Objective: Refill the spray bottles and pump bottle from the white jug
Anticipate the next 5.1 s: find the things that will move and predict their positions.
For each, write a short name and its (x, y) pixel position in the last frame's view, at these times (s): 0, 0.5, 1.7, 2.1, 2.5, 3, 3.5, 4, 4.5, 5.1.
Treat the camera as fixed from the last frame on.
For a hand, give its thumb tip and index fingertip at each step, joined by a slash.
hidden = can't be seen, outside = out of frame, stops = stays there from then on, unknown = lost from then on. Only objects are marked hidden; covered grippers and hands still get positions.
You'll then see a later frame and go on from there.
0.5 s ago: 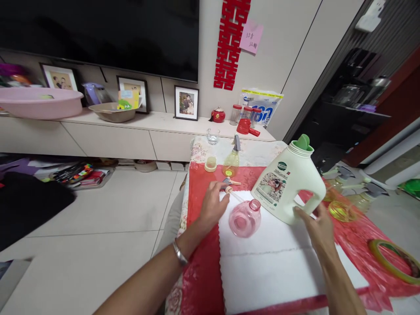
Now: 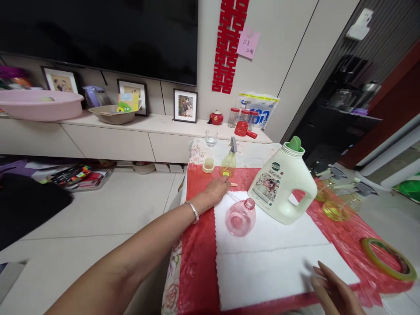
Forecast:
pink translucent spray bottle: (240, 219) (240, 219) (241, 218) (243, 217) (246, 212) (248, 212) (249, 213) (246, 210) (244, 211) (244, 213)
grey spray head with pink trigger: (229, 184) (220, 192) (359, 209) (281, 188) (254, 183) (251, 185) (251, 188) (249, 188) (250, 192) (251, 194)
left hand: (225, 191)/(226, 192) (221, 197)/(217, 194) (224, 224)/(227, 214) (226, 223)/(229, 213) (242, 214)/(243, 197) (250, 216)/(249, 199) (251, 216)/(249, 199) (253, 206)/(251, 197) (250, 205)/(249, 197) (245, 203)/(248, 194)

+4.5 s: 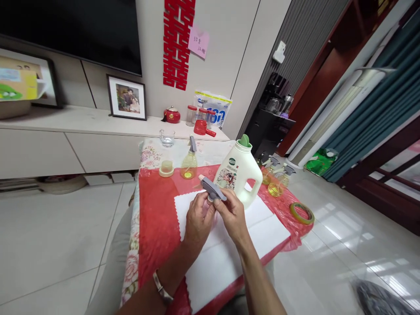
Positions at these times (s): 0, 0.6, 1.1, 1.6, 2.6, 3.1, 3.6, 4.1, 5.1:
grey spray head with pink trigger: (212, 189) (214, 190) (214, 193) (216, 190) (220, 193) (219, 194) (220, 191) (219, 193) (221, 195)
left hand: (213, 201)/(212, 194) (208, 201)/(210, 191) (214, 201)/(211, 195) (208, 199)/(214, 199) (211, 201)/(213, 195) (207, 200)/(211, 195) (209, 198)/(210, 194) (206, 200)/(208, 196) (213, 215)/(208, 196)
right hand: (215, 199)/(212, 191) (214, 203)/(210, 195) (213, 205)/(214, 199) (215, 203)/(208, 198) (218, 202)/(214, 192) (212, 205)/(212, 195) (217, 200)/(214, 190) (215, 202)/(213, 198) (212, 208)/(217, 198)

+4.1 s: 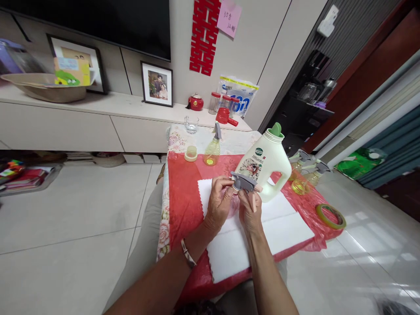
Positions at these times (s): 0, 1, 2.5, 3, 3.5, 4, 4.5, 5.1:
left hand: (232, 187)/(233, 183) (236, 202)/(233, 183) (238, 201)/(233, 182) stops

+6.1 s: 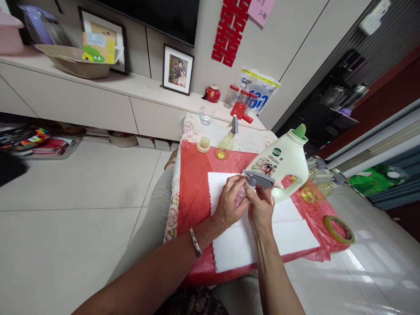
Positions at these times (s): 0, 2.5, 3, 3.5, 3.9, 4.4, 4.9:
pink translucent spray bottle: (241, 196) hidden (326, 211) stops
grey spray head with pink trigger: (259, 180) hidden (359, 202) stops
yellow translucent spray bottle: (224, 146) (224, 146) (227, 143) (246, 172) (254, 220) (239, 233) (252, 225)
grey spray head with pale yellow trigger: (234, 125) (234, 125) (231, 127) (251, 140) (256, 169) (244, 178) (269, 174)
left hand: (246, 197)/(248, 180) (232, 187)/(232, 175) (232, 153)/(225, 132) (258, 186)/(245, 163) (256, 206)/(257, 191) (256, 200)/(252, 188) (265, 194)/(266, 184)

